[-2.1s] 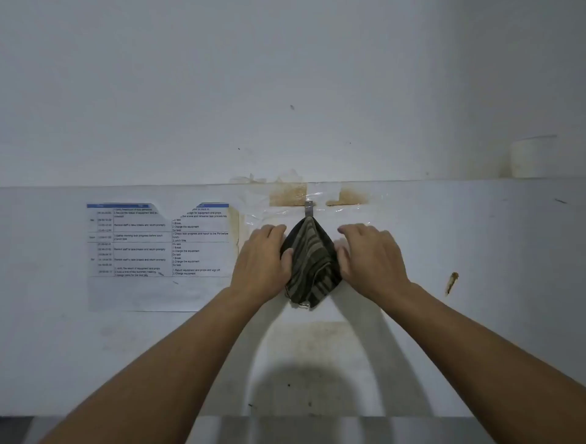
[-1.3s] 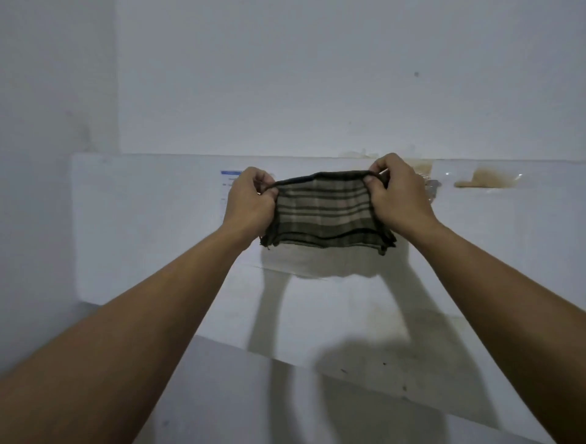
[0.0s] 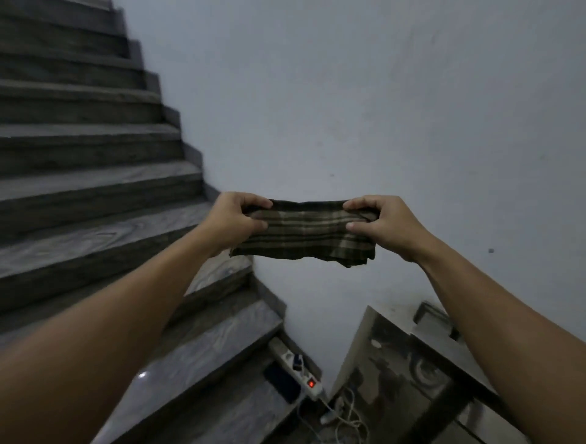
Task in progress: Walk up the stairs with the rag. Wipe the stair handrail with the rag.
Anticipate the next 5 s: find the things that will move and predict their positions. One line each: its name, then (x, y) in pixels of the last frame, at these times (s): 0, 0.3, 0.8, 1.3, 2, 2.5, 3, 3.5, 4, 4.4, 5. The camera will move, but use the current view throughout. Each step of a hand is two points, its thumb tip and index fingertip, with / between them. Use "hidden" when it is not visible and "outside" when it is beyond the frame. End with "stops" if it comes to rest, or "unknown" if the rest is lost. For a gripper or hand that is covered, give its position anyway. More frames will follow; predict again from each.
green plaid rag: (309, 231) (177, 210) outside outside outside outside outside outside outside outside outside
left hand: (267, 224)/(273, 206) (132, 221)/(130, 185) outside outside outside outside outside outside outside outside outside
right hand: (348, 227)/(345, 208) (210, 208)/(206, 181) (48, 107)/(36, 81) outside outside outside outside outside outside outside outside

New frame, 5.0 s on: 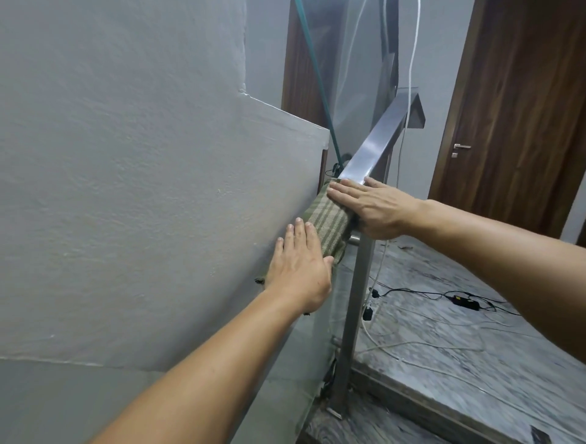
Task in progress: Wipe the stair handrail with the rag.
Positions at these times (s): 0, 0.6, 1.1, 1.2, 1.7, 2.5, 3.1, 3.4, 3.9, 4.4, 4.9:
green plaid rag: (326, 227) (271, 327) outside outside outside hidden hidden hidden hidden hidden hidden
left hand: (328, 252)/(306, 219) (259, 376)/(239, 317) outside outside outside unknown
right hand: (347, 224)/(330, 186) (301, 336)/(276, 266) outside/(185, 382) outside/(172, 410) outside unknown

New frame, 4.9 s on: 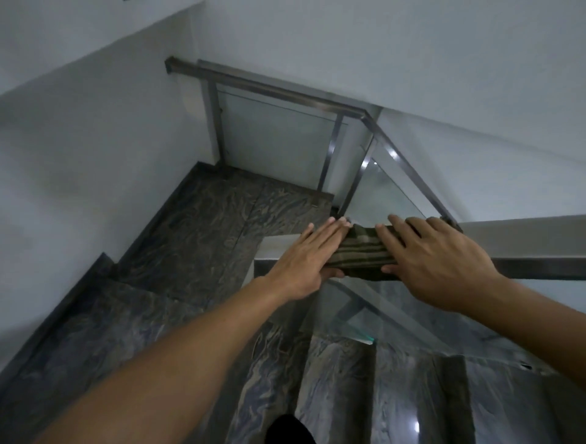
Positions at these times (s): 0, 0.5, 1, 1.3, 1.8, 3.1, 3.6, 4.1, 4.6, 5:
green plaid rag: (363, 252) (299, 251) (295, 249) (287, 246) (270, 251) (261, 266) (260, 257) (267, 260) (258, 272) (262, 262)
left hand: (344, 269)/(344, 220) (287, 272)/(288, 225) (273, 266)/(282, 226) (258, 264)/(277, 227) (256, 253)/(280, 228) (269, 258)/(283, 262) (269, 249)/(269, 256) (278, 248)/(279, 253) (267, 255)/(267, 258) (278, 250)/(278, 252)
right hand: (385, 260)/(392, 226) (305, 259)/(323, 228) (309, 260)/(324, 234) (299, 260)/(317, 233) (266, 270)/(285, 240) (250, 271)/(255, 272) (260, 260)/(254, 272) (263, 264)/(258, 285) (245, 293)/(252, 305) (247, 275)/(260, 285)

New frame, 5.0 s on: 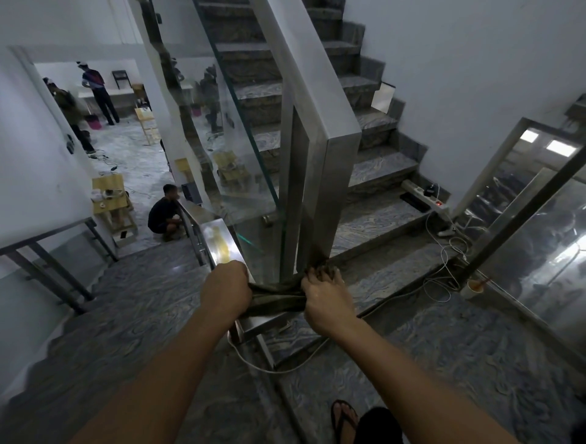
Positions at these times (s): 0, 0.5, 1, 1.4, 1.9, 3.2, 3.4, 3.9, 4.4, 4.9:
green plaid rag: (277, 298) (291, 293) (280, 292) (270, 286) (245, 286) (226, 260) (231, 273) (272, 298) (315, 289) (397, 274)
left hand: (245, 283)/(247, 282) (287, 318)/(281, 299) (273, 304)/(260, 283) (256, 281)/(244, 261) (237, 269)/(245, 246) (216, 248)/(216, 228) (219, 262)/(220, 238) (261, 303)/(242, 275) (287, 337)/(287, 306) (368, 275)/(372, 259)
right hand: (309, 296)/(304, 272) (315, 282)/(322, 263) (310, 291)/(319, 274) (299, 303)/(292, 271) (253, 320)/(258, 287) (222, 303)/(228, 268) (229, 318)/(234, 284) (312, 324)/(298, 295) (345, 301)/(331, 276) (421, 269)/(409, 266)

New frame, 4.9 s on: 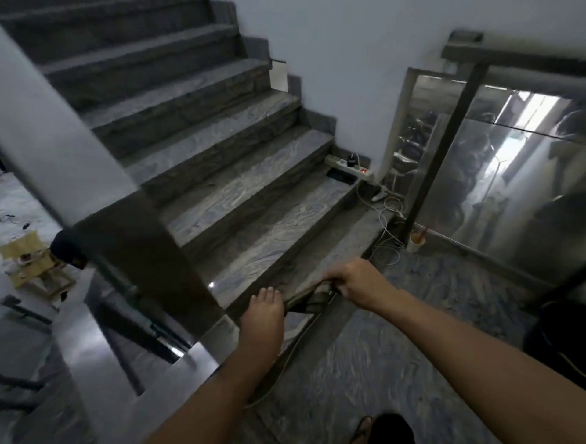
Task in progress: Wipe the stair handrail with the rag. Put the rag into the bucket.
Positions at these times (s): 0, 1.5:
green plaid rag: (309, 298) outside
left hand: (278, 310)/(280, 287) outside
right hand: (331, 283)/(320, 282) outside

